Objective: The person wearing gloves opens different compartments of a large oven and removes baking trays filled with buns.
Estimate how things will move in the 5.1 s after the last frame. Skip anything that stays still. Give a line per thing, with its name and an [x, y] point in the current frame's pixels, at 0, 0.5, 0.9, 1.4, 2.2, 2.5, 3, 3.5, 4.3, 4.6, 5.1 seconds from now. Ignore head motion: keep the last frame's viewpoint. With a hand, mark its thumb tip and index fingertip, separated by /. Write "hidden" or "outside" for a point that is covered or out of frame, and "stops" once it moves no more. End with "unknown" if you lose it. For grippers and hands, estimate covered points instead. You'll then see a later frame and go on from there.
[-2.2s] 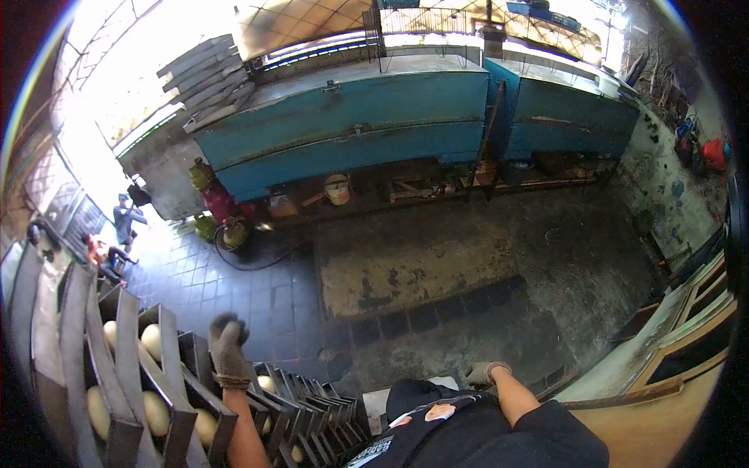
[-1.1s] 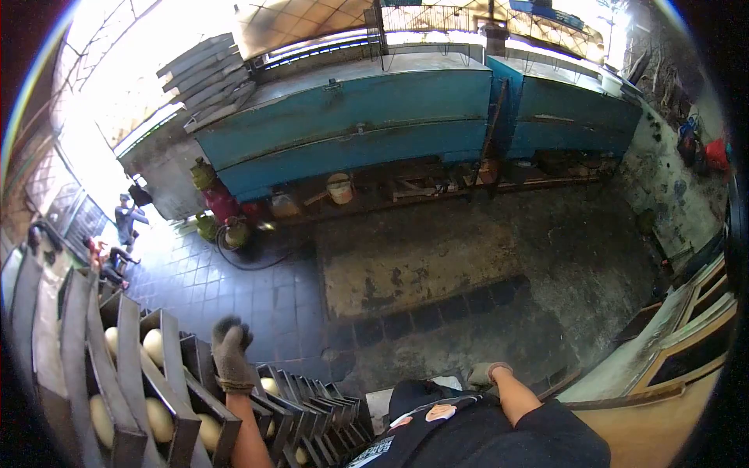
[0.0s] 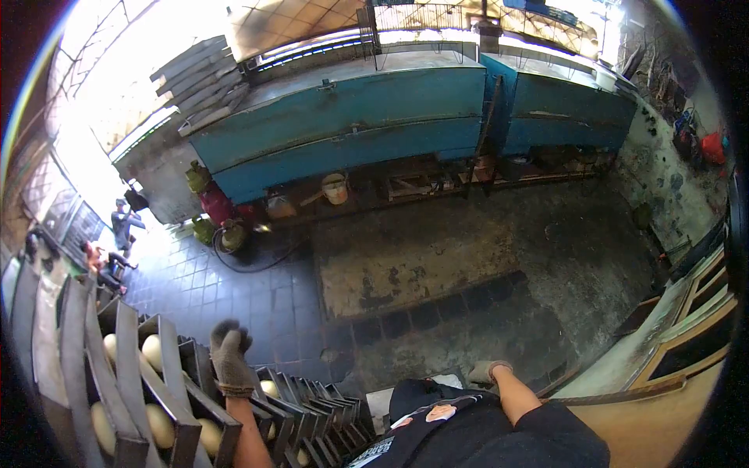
upper blue oven door: [339, 105] [339, 105] [339, 105] [339, 105] [339, 105] [300, 66] [293, 72] [284, 98] [286, 92] [291, 91] [311, 94]
left hand: [234, 333]/[229, 322] [234, 333]/[229, 323] [236, 335]/[231, 323] [256, 338]/[254, 332] [272, 214]/[271, 213] [277, 174]/[275, 176] [280, 120]/[275, 117] [264, 121]/[263, 115] [268, 119]/[262, 113] [270, 121]/[264, 115] [284, 125]/[279, 118]
right hand: [473, 380]/[475, 375] [468, 372]/[476, 364] [463, 371]/[469, 364] [434, 329]/[438, 326] [317, 140]/[325, 138] [320, 76]/[325, 71] [318, 82]/[319, 78] [315, 103]/[318, 97] [319, 101]/[326, 93] [320, 104]/[326, 95] [324, 113]/[330, 105]

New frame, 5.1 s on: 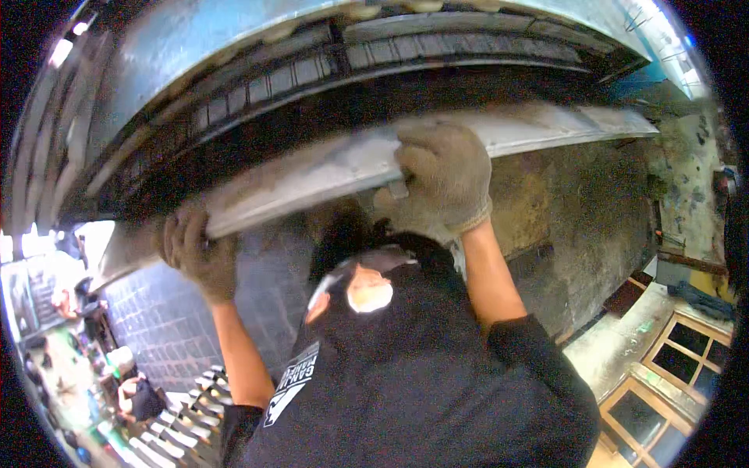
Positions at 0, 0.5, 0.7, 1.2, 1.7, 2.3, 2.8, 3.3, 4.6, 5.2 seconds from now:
upper blue oven door: [339, 166] [332, 170] [327, 167] [317, 75] [308, 64] [257, 110] stops
lower blue oven door: [337, 131] [337, 131] [337, 131] [337, 131] [337, 131] [343, 137] [345, 198] [355, 212] stops
left hand: [234, 220]/[206, 209] [238, 244]/[217, 232] [229, 244]/[211, 229] [177, 110]/[147, 85] [184, 95]/[136, 73] [230, 205]/[199, 188] [261, 163]/[263, 154] [295, 205]/[293, 192] [195, 167]/[202, 165] [223, 275]/[227, 273]
right hand: [385, 197]/[409, 159] [394, 228]/[413, 195] [391, 226]/[410, 190] [334, 19]/outside [333, 21]/outside [358, 114]/[364, 105] [311, 191]/[313, 185] [368, 194]/[374, 186] [295, 169]/[304, 163] [282, 203]/[282, 211]

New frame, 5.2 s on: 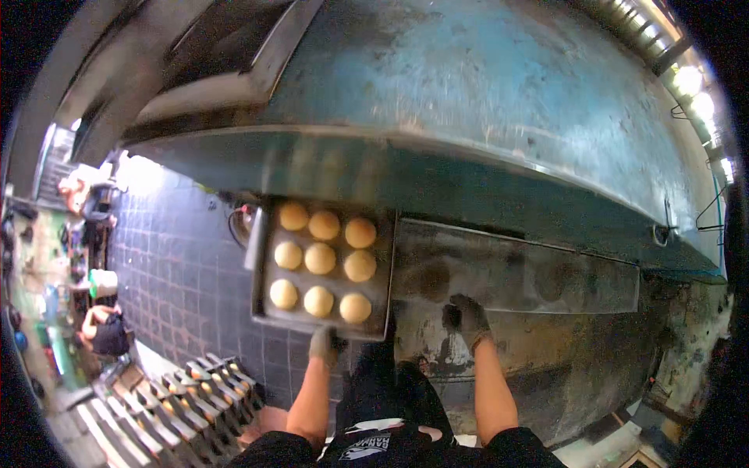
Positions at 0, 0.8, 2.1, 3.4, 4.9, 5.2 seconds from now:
metal baking tray of buns: [322, 262] [474, 339] [460, 272] hidden hidden hidden
left hand: [332, 323]/[337, 322] [396, 273]/[393, 259] [310, 306]/[304, 308] [528, 329]/[525, 323] [588, 294]/[583, 286] [598, 319]/[594, 310]
right hand: [457, 294]/[451, 301] [473, 412]/[477, 407] [465, 326]/[473, 312] [562, 273]/[561, 272] [624, 402]/[622, 398] [618, 408]/[616, 405]

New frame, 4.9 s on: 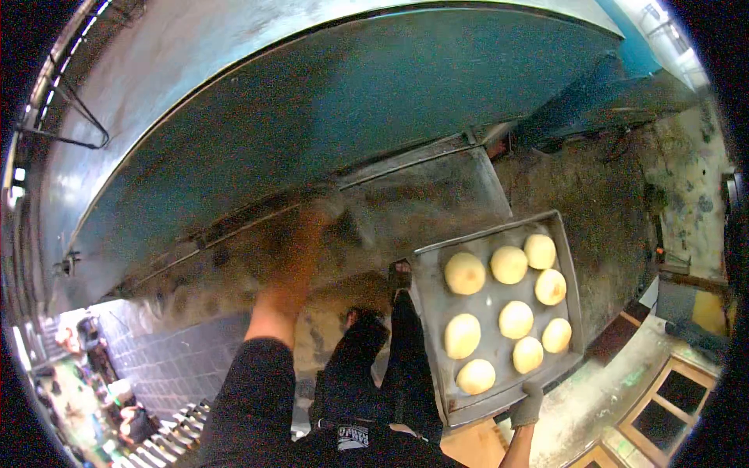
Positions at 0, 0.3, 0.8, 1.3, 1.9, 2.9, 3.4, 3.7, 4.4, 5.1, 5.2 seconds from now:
lower blue oven door: [298, 246] [298, 246] [298, 246] [298, 246] [298, 246] [169, 276] [174, 252] [211, 237] stops
metal baking tray of buns: [506, 318] [505, 323] [432, 247] [420, 203] [405, 182] hidden hidden hidden hidden hidden hidden
metal baking tray of buns: hidden [374, 199] [295, 252] [271, 254] [265, 232] hidden hidden hidden hidden hidden hidden
left hand: [338, 249]/[331, 241] [357, 284]/[349, 271] [323, 319]/[309, 303] [285, 327]/[272, 322] [268, 245]/[278, 242] [167, 307]/[170, 295] [114, 279]/[117, 266] [191, 312]/[197, 306] [256, 372]/[262, 373] [310, 430]/[322, 427] [318, 440]/[330, 435]
right hand: [526, 387]/[524, 379] [516, 397]/[514, 392] [475, 310]/[465, 304] [433, 259]/[434, 247] [405, 219]/[405, 211] [199, 267]/[208, 267] [219, 270]/[229, 268] [258, 291]/[272, 284] [365, 332]/[373, 320] [410, 410]/[413, 395] [399, 423]/[401, 409]

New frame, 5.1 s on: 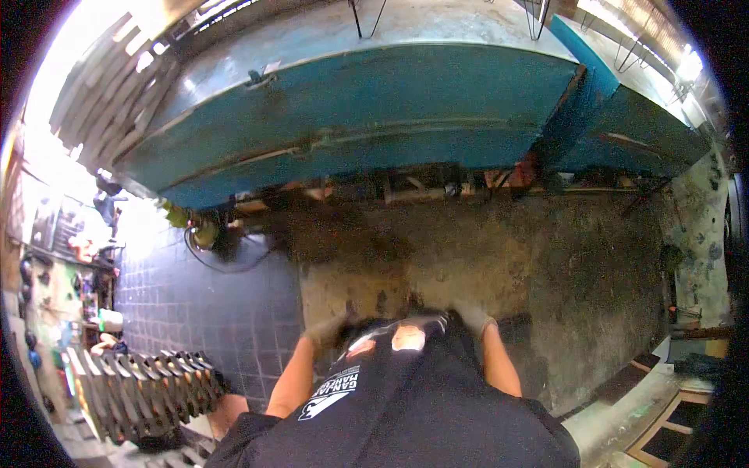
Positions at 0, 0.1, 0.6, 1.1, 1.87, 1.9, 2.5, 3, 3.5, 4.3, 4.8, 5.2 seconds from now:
left hand: [349, 319]/[360, 324] [354, 330]/[364, 335] [312, 425]/[322, 410] [312, 453]/[314, 450] outside outside outside outside outside outside outside outside
right hand: [450, 304]/[451, 305] [438, 318]/[438, 318] [365, 417]/[356, 415] [439, 438]/[449, 433] [459, 455]/[457, 449] [460, 455]/[459, 449] outside outside outside outside outside outside

